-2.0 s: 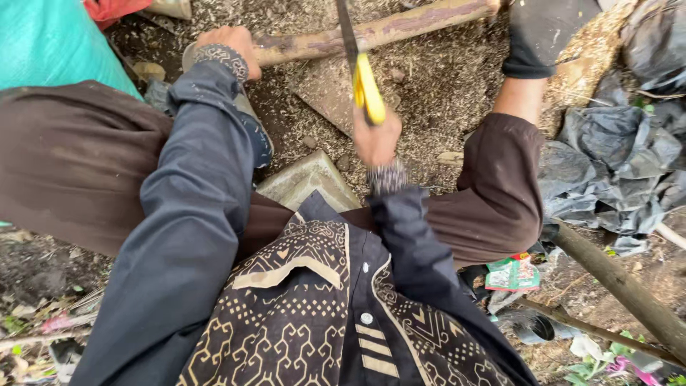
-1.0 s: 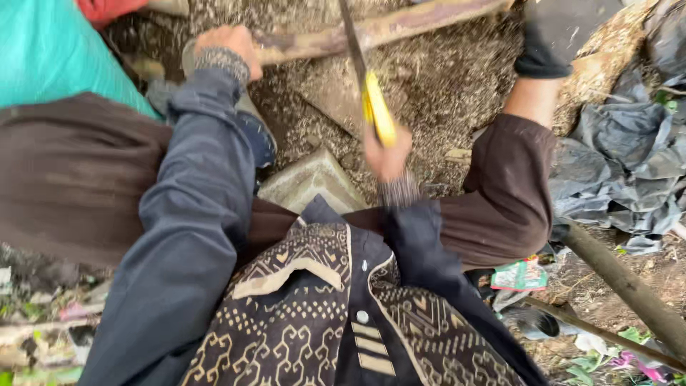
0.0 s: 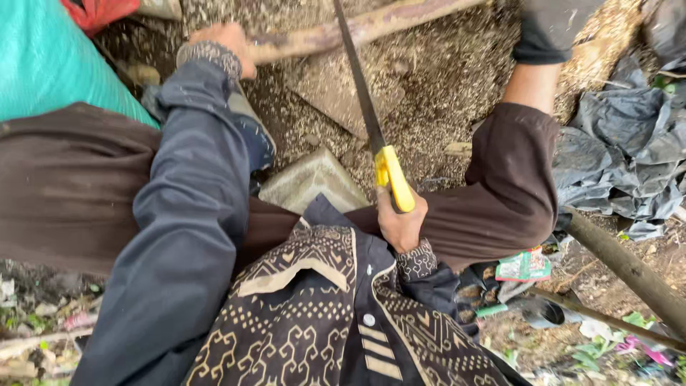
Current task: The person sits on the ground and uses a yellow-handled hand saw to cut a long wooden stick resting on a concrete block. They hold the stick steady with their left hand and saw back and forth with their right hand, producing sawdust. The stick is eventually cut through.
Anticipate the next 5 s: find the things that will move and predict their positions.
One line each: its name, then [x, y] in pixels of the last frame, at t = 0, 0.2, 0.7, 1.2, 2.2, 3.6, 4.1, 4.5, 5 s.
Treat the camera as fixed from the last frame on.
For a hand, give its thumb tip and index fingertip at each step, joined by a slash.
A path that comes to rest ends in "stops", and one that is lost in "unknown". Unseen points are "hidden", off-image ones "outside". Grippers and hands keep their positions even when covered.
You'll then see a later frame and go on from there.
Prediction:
yellow-handled hand saw: [369, 113] [353, 52] [362, 93] [372, 112] [358, 75] [349, 61] [345, 62] [354, 90] [357, 119]
long wooden stick: [354, 30] [347, 34] [359, 33] [354, 35] [339, 43] [343, 52] [338, 39] [342, 46] [347, 43]
left hand: [253, 72]/[238, 48] [248, 70]/[235, 57] [248, 72]/[236, 59] [244, 66]/[236, 55] [249, 73]/[239, 60] [252, 96]/[240, 76] [240, 78]/[229, 60] [244, 84]/[236, 69] [248, 79]/[239, 64]
right hand: [378, 177]/[384, 169] [366, 121]/[370, 119] [377, 157]/[380, 148] [386, 181]/[390, 174] [370, 146]/[374, 146] [359, 131]/[365, 129] [357, 122]/[361, 115] [364, 157]/[371, 160] [365, 192]/[369, 189]

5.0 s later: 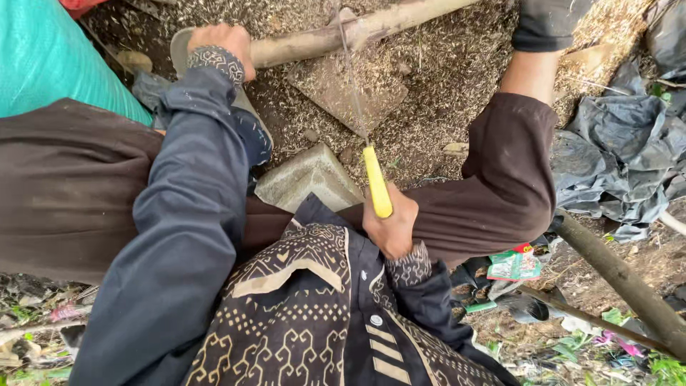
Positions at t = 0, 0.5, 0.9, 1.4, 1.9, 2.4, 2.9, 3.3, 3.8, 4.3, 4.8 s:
yellow-handled hand saw: [359, 116] [363, 117] [355, 59] [341, 47] [343, 24] [348, 50] [369, 99] [483, 132] outside [573, 75] outside
long wooden stick: [348, 33] [343, 26] [340, 30] [344, 33] [344, 30] [345, 33] [347, 28] [341, 12] outside outside outside
left hand: [244, 67]/[235, 51] [243, 64]/[234, 46] [243, 67]/[236, 50] [241, 69]/[232, 51] [241, 68]/[232, 52] [241, 68]/[233, 54] [249, 75]/[234, 50] [238, 42]/[228, 31] unknown
right hand: [364, 190]/[369, 188] [378, 193]/[383, 186] [358, 131]/[365, 134] [346, 117]/[351, 117] [351, 93]/[355, 90] [357, 117]/[360, 117] [376, 165]/[384, 159] [451, 203]/[463, 208] [675, 211]/outside [515, 159]/[537, 143] [500, 150]/[511, 123]

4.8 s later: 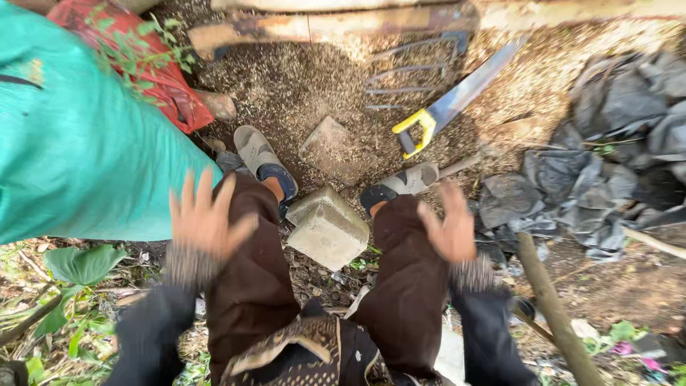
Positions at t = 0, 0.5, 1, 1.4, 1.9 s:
left hand: [256, 222]/[231, 176] [267, 233]/[238, 201] outside/[109, 1] outside outside
right hand: [419, 213]/[432, 192] [362, 246]/[383, 208] outside unknown

